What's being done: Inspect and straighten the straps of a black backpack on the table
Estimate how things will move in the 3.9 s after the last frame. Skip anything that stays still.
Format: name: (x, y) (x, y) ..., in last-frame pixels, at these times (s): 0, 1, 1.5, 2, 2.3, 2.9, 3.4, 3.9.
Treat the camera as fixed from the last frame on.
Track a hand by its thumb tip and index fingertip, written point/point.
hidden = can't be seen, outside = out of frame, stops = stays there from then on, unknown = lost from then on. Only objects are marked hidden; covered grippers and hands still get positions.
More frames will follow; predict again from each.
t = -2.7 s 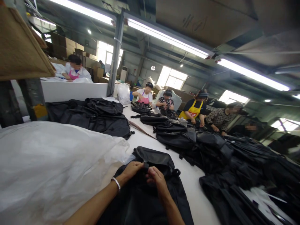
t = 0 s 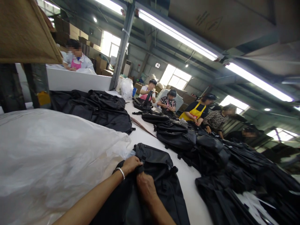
black backpack: (143, 189) (147, 191) (152, 190) (150, 186) (149, 191) (156, 184) (154, 184) (154, 189)
left hand: (143, 163)/(139, 166) (143, 164)/(139, 168) (143, 165)/(139, 168) (144, 165)/(140, 170) (143, 165)/(140, 170) (169, 174)/(169, 176) (175, 167)/(169, 174) (164, 174)/(166, 178)
right hand: (142, 178)/(138, 176) (145, 217)/(145, 224) (142, 208)/(141, 205) outside outside (180, 178)/(182, 177) (182, 173)/(178, 176) (178, 174)/(177, 182)

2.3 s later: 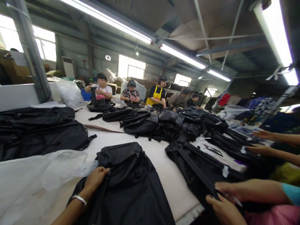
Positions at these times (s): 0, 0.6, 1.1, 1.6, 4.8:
black backpack: (123, 187) (125, 178) (123, 179) (124, 183) (134, 159)
left hand: (109, 168)/(107, 175) (136, 160)/(138, 162) (141, 151)/(138, 160) (133, 163)/(136, 165) unknown
right hand: (171, 206)/(173, 214) (146, 158)/(148, 156) (146, 153)/(145, 157) (143, 157)/(144, 163) (210, 205)/(206, 205)

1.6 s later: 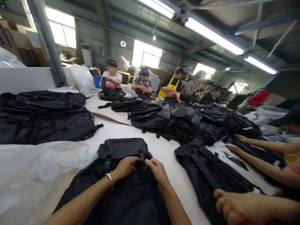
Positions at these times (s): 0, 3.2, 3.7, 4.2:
black backpack: (122, 187) (137, 160) (135, 162) (133, 164)
right hand: (147, 160)/(148, 167) outside outside outside

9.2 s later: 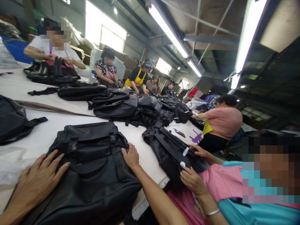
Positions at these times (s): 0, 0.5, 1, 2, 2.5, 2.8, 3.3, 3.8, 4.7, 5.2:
black backpack: (87, 172) (86, 173) (92, 182) (81, 193) (125, 183) (110, 183) (111, 181) (95, 195) (75, 206) (77, 200)

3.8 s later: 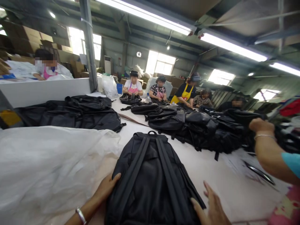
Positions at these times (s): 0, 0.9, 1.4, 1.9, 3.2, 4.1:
black backpack: (151, 181) (149, 173) (149, 171) (148, 172) (143, 174) (147, 175)
left hand: (122, 170)/(123, 173) (140, 169)/(142, 172) (141, 172)/(139, 177) (142, 181)/(145, 185) (147, 167)/(144, 174) (146, 172)/(147, 175)
right hand: (196, 199)/(203, 185) (149, 151)/(146, 152) (152, 171)/(150, 158) unknown

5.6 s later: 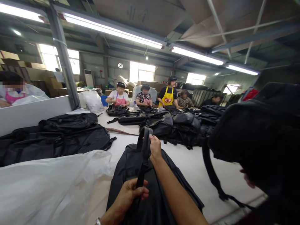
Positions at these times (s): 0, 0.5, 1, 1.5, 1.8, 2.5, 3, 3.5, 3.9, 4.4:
black backpack: (148, 186) (149, 185) (152, 186) (154, 188) (154, 193) (154, 196) (152, 196) (148, 199) (146, 198) (139, 198)
left hand: (146, 189)/(147, 184) (148, 192)/(148, 190) (147, 171)/(147, 165) (146, 162)/(148, 170) (145, 169)/(147, 181) (145, 182)/(146, 188) (143, 184)/(142, 188) (141, 183)/(143, 190) (136, 188)/(140, 188) (129, 201)/(139, 184)
right hand: (151, 134)/(147, 137) (154, 134)/(150, 137) (153, 133)/(149, 137) (140, 153)/(137, 154) (143, 151)/(140, 156) (146, 151)/(143, 155) (146, 154)/(144, 158) (139, 179)/(140, 183) (133, 196)/(133, 193) (131, 199)/(134, 195)

